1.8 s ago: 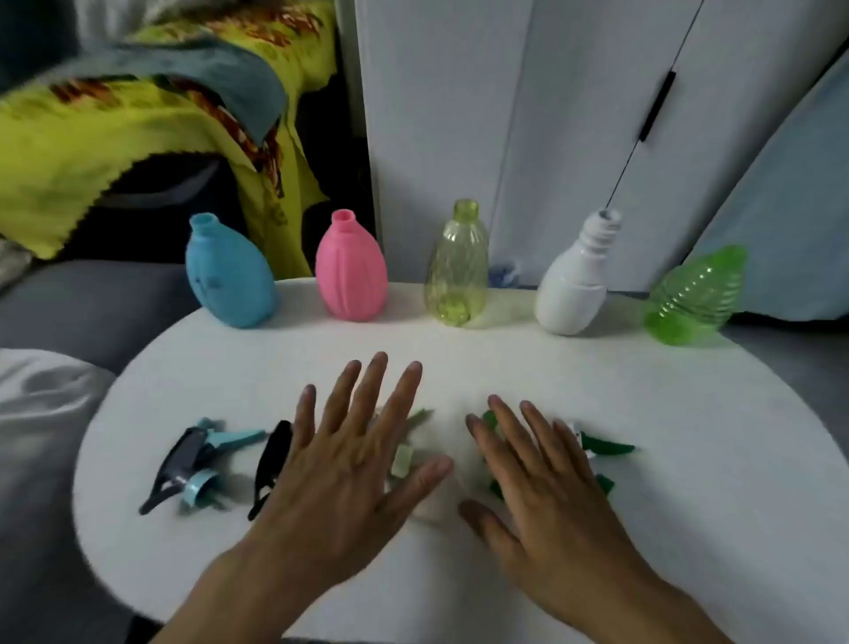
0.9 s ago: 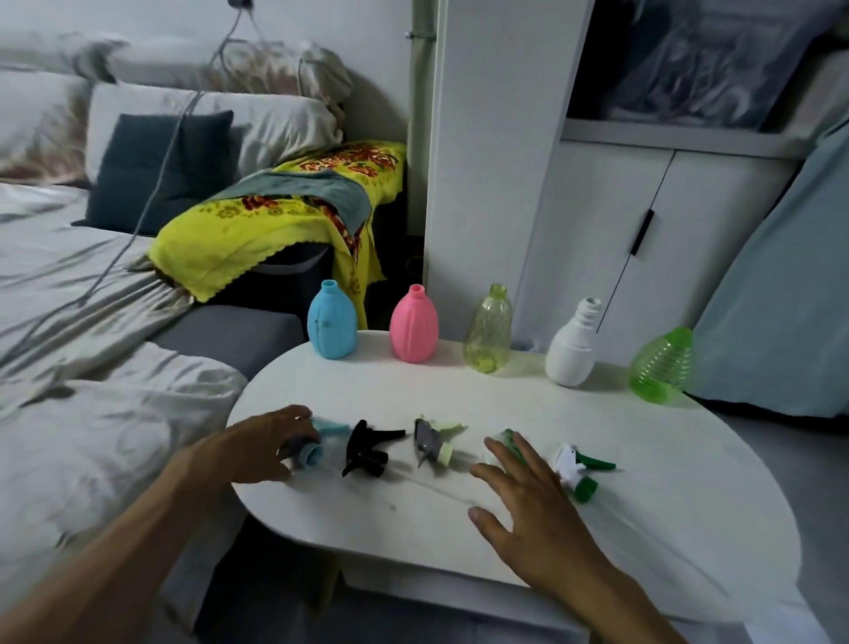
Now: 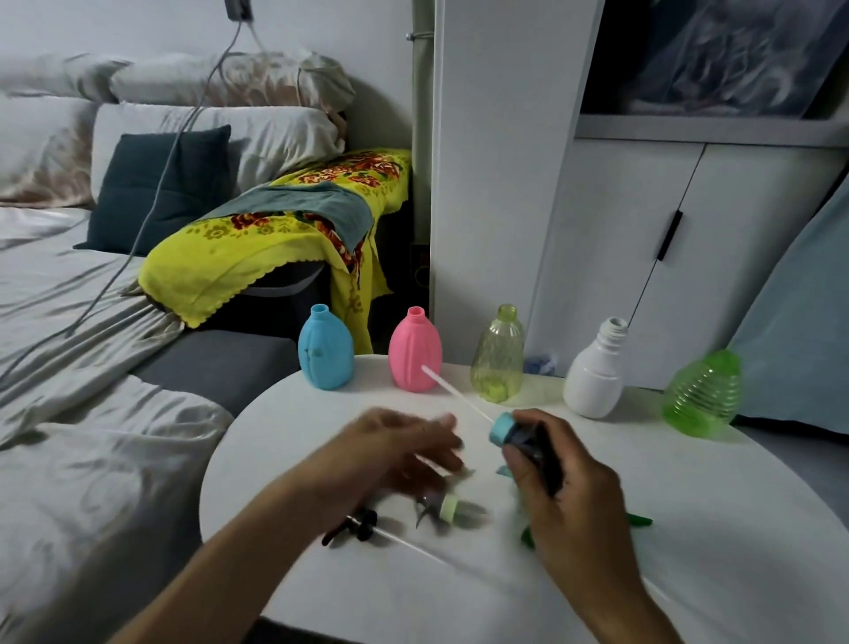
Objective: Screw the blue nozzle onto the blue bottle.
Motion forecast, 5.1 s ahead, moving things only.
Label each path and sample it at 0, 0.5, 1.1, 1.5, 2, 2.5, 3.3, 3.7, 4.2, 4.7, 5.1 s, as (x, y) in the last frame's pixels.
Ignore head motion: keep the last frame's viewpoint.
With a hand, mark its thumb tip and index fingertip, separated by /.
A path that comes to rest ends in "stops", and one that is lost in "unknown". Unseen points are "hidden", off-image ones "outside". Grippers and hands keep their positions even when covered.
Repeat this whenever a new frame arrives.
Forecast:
blue and gray spray nozzle: (528, 445) (544, 448) (625, 437) (652, 487) (577, 486) (577, 497) (594, 472) (591, 447) (613, 422) (626, 423) (569, 384)
blue bottle: (325, 349) (325, 349) (348, 359) (398, 428) (457, 467) (458, 470) (461, 477) (467, 460) (502, 483) (511, 486) (516, 510)
left hand: (449, 420)/(455, 448) (353, 355)/(285, 323) (356, 410)/(344, 328) (386, 486)/(393, 384) (448, 528)/(460, 419) (446, 534)/(464, 426) (456, 532)/(466, 426) (478, 518)/(474, 422) (555, 558)/(494, 431) (561, 559)/(517, 438) (551, 558)/(530, 450)
right hand: (512, 445)/(509, 420) (535, 459)/(536, 441) (596, 452)/(595, 422) (611, 502)/(607, 454) (531, 504)/(543, 467) (538, 476)/(534, 460) (575, 470)/(554, 555) (558, 451)/(527, 435) (554, 448)/(538, 421) (542, 445)/(553, 410) (568, 449)/(579, 430)

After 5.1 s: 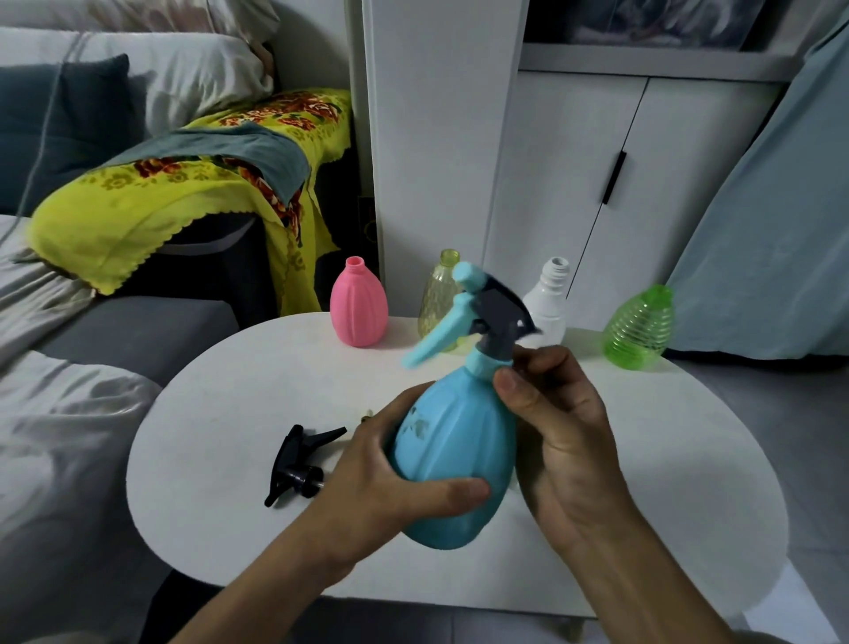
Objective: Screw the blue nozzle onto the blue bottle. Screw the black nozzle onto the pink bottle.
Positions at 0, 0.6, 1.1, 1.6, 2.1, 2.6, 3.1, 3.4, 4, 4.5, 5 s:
blue and gray spray nozzle: (488, 313) (533, 321) (547, 314) (536, 341) (557, 364) (518, 348) (421, 277) (257, 227) (256, 239) stops
blue bottle: (454, 454) (456, 438) (457, 470) (471, 478) (476, 472) (451, 443) (380, 358) (268, 303) stops
black spray nozzle: (297, 465) (297, 465) (297, 465) (297, 465) (297, 465) (297, 465) (297, 465) (297, 465) (297, 465) (297, 465) (402, 395)
left hand: (484, 496)/(466, 393) (483, 506)/(452, 381) (442, 481)/(477, 437) (494, 553)/(484, 415) (499, 545)/(473, 404) (491, 508)/(456, 399) (423, 417)/(365, 323) (301, 321)/(249, 276) (293, 323)/(248, 279) (192, 303)/(188, 283) (364, 315)/(317, 268)
right hand: (497, 387)/(512, 367) (529, 361)/(498, 343) (544, 360)/(506, 351) (505, 380)/(492, 397) (491, 358)/(506, 410) (460, 345)/(455, 386) (396, 396)/(424, 361) (404, 445)/(407, 428) (385, 448)/(382, 427) (328, 541)/(321, 537) (410, 427)/(426, 368)

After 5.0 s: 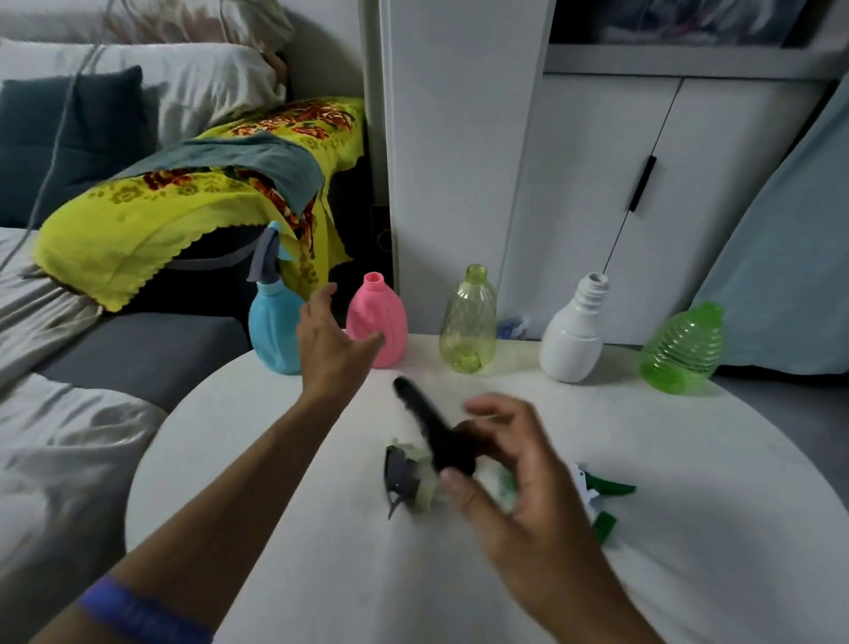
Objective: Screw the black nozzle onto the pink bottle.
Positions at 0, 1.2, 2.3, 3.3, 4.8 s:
black spray nozzle: (442, 436) (673, 352) (540, 415) (548, 447) (562, 442)
pink bottle: (378, 321) (399, 393) (438, 423) (443, 445) (443, 439)
left hand: (390, 335)/(340, 285) (400, 454)/(379, 345) (442, 487)/(427, 366) (437, 514)/(450, 379) (455, 502)/(454, 372)
right hand: (454, 475)/(472, 408) (649, 389)/(682, 316) (539, 432)/(555, 388) (515, 472)/(510, 439) (640, 457)/(533, 412)

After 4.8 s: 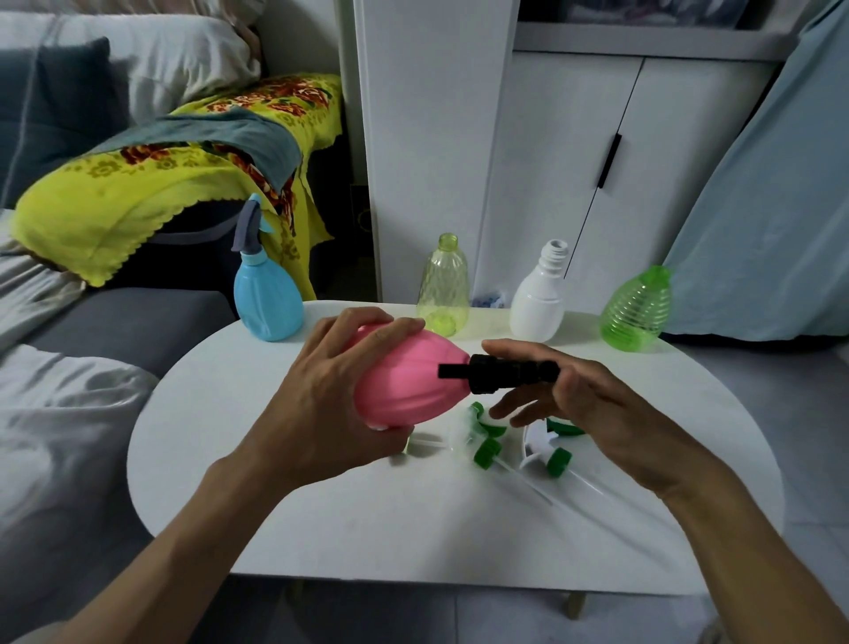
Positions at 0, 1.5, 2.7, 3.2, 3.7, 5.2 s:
black spray nozzle: (504, 373) (559, 306) (541, 304) (569, 320) (577, 316) (574, 324)
pink bottle: (405, 377) (463, 384) (468, 399) (483, 403) (494, 413) (500, 411)
left hand: (417, 435)/(414, 321) (504, 441)/(439, 347) (507, 468)/(462, 351) (532, 479)/(471, 351) (524, 490)/(485, 362) (539, 485)/(488, 361)
right hand: (556, 369)/(481, 351) (526, 324)/(502, 312) (532, 328)/(496, 307) (501, 333)/(496, 351) (505, 328)/(543, 368) (507, 312)/(517, 339)

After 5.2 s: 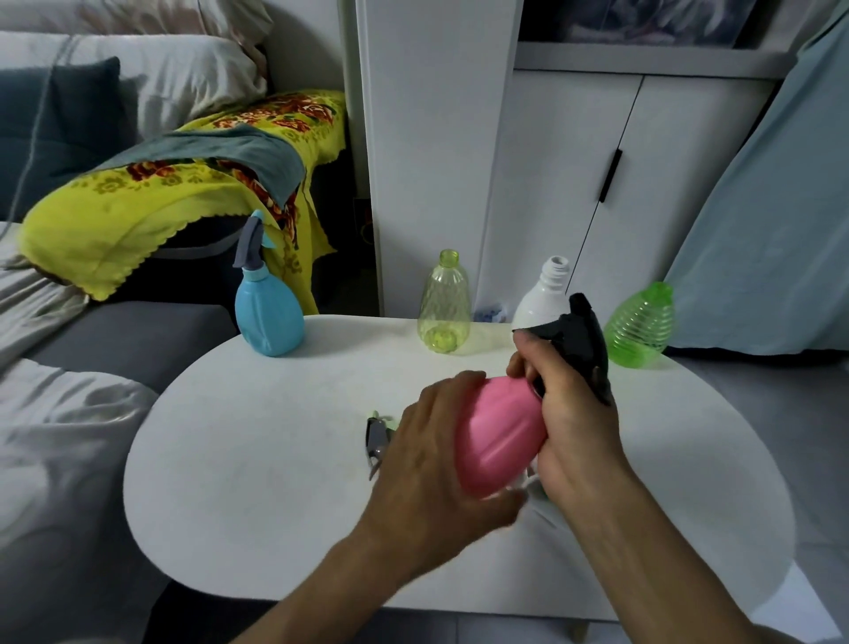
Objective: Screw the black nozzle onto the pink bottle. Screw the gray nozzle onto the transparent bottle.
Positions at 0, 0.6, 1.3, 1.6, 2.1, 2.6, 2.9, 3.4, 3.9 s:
black spray nozzle: (574, 345) (353, 232) (354, 251) stops
pink bottle: (500, 433) (356, 309) stops
gray and pale green spray nozzle: (378, 441) (378, 441) (378, 441) (381, 432) (661, 264) (737, 288) (743, 288) (664, 301) (681, 287)
transparent yellow-green bottle: (444, 304) (444, 304) (444, 304) (444, 304) (444, 304) (458, 294) (400, 339) (389, 395) (391, 392)
left hand: (539, 511)/(488, 382) (383, 330)/(336, 274) (385, 333)/(333, 291) (370, 330)/(336, 291) (436, 315)/(409, 277) (487, 315)/(445, 284) (418, 391)/(389, 314) (390, 444)/(374, 359) (393, 438)/(375, 357)
right hand: (507, 333)/(517, 361) (438, 421)/(448, 387) (415, 511)/(404, 477) (397, 464)/(394, 435) (651, 324)/(637, 304) (705, 314)/(695, 292) (708, 306)/(699, 283) (641, 318)/(631, 294) (654, 312)/(650, 286)

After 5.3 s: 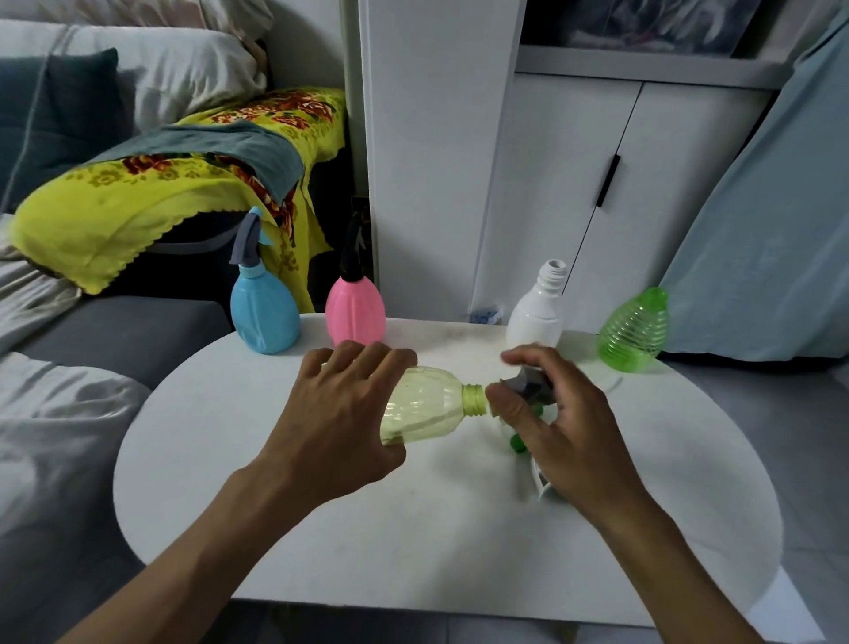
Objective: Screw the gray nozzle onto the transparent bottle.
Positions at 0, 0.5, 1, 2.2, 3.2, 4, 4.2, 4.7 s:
gray and pale green spray nozzle: (525, 389) (505, 411) (500, 412) (507, 400) (557, 322) (578, 349) (568, 351) (550, 357)
transparent yellow-green bottle: (419, 405) (411, 411) (407, 420) (416, 398) (469, 445) (501, 452) (491, 463) (467, 483)
left hand: (395, 455)/(403, 369) (383, 457)/(400, 376) (387, 475)/(403, 386) (380, 437)/(396, 355) (502, 502)/(487, 405) (525, 513)/(499, 414) (514, 509)/(501, 413) (513, 505)/(491, 446)
right hand: (493, 389)/(501, 352) (475, 438)/(476, 395) (471, 442)/(468, 405) (471, 422)/(481, 390) (524, 366)/(515, 354) (519, 346)/(540, 393) (510, 355)/(518, 393) (488, 358)/(516, 399)

